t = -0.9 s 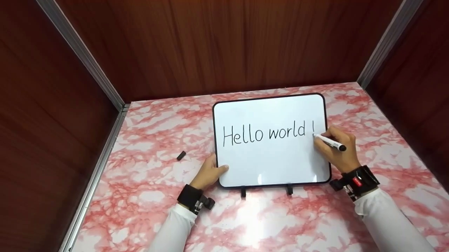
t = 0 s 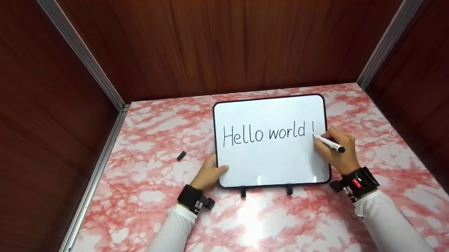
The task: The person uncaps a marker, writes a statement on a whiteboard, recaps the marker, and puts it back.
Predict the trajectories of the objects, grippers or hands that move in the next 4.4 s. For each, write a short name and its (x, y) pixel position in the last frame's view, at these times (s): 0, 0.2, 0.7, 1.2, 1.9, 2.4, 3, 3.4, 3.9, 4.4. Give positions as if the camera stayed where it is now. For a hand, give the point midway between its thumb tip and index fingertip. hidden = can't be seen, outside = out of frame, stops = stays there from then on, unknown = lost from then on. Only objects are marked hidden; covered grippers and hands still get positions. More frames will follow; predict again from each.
white whiteboard marker: (329, 143) (330, 143) (327, 146) (327, 147) (324, 152) (319, 158) (314, 165) (307, 169) (303, 170) (296, 170)
black marker cap: (181, 156) (181, 156) (181, 156) (181, 156) (182, 154) (183, 153) (183, 155) (187, 155) (210, 152) (243, 166)
left hand: (232, 158) (232, 158) (232, 159) (232, 158) (202, 144) (189, 147) (187, 154) (191, 154) (217, 151) (248, 165)
right hand: (323, 138) (323, 137) (320, 139) (320, 140) (317, 146) (311, 153) (305, 160) (298, 166) (295, 168) (294, 166)

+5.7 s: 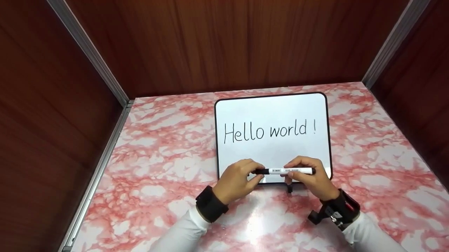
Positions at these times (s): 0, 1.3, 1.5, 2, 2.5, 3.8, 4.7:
white whiteboard marker: (290, 171) (282, 175) (282, 177) (283, 180) (284, 180) (360, 141) (359, 160)
black marker cap: (262, 172) (261, 174) (261, 176) (263, 178) (265, 178) (353, 125) (351, 145)
left hand: (267, 171) (265, 173) (264, 174) (264, 175) (265, 175) (227, 150) (230, 153)
right hand: (290, 169) (279, 175) (279, 177) (280, 180) (281, 180) (359, 139) (361, 159)

